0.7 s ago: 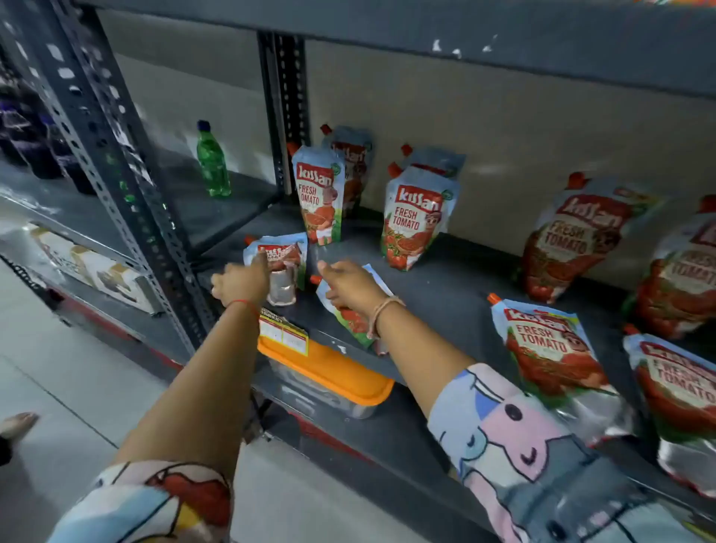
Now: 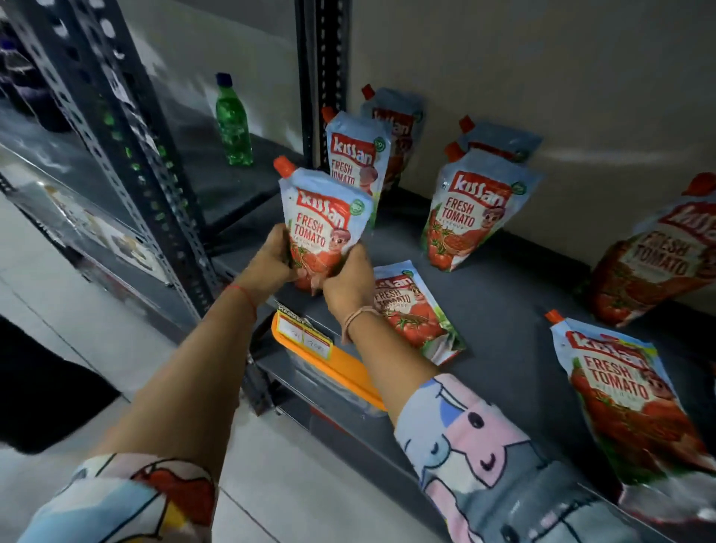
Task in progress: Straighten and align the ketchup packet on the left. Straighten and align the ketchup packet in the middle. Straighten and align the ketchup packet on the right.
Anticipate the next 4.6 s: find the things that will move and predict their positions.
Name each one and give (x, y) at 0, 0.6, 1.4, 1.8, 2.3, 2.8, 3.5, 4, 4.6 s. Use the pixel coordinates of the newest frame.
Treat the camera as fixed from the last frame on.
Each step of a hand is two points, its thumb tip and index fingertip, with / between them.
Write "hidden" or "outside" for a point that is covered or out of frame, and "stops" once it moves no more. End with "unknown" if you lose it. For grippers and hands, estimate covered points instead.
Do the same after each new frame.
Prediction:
small Kissan ketchup pouch: (408, 313) (400, 314) (385, 266) stops
large Kissan ketchup pouch: (626, 409) (626, 409) (626, 409) (614, 410) (664, 374) (704, 401) stops
left hand: (306, 278)/(302, 237) (423, 325)/(410, 334) (389, 342)/(374, 315) (676, 446)/(659, 441) (629, 450)/(612, 364) outside outside outside outside
right hand: (313, 280)/(337, 249) (425, 302)/(418, 331) (531, 357)/(580, 325) (653, 429)/(635, 419) (659, 442)/(714, 417) outside outside outside outside

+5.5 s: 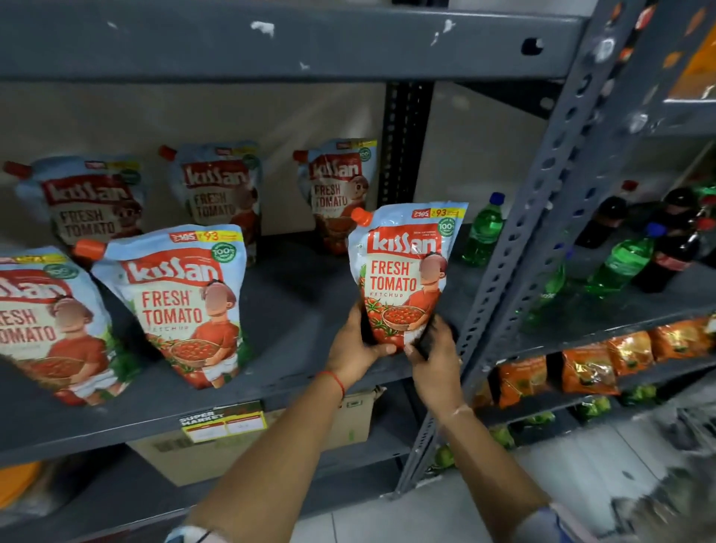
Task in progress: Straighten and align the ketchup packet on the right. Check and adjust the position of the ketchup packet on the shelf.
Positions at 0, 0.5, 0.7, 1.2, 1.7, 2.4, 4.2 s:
large Kissan ketchup pouch: (45, 330) (45, 330) (45, 330) (45, 330) (54, 325) (60, 329) (60, 329)
large Kissan ketchup pouch: (185, 305) (184, 305) (199, 302) (229, 301) (206, 308) (206, 308) hidden
left hand: (399, 348)/(370, 299) (220, 384)/(179, 333) (232, 377)/(194, 329) (247, 377)/(208, 332) (74, 407)/(49, 355) outside outside
right hand: (405, 347)/(424, 318) (204, 382)/(234, 328) (246, 365)/(253, 341) (267, 369)/(284, 334) (96, 393)/(124, 342) outside/(51, 408) outside

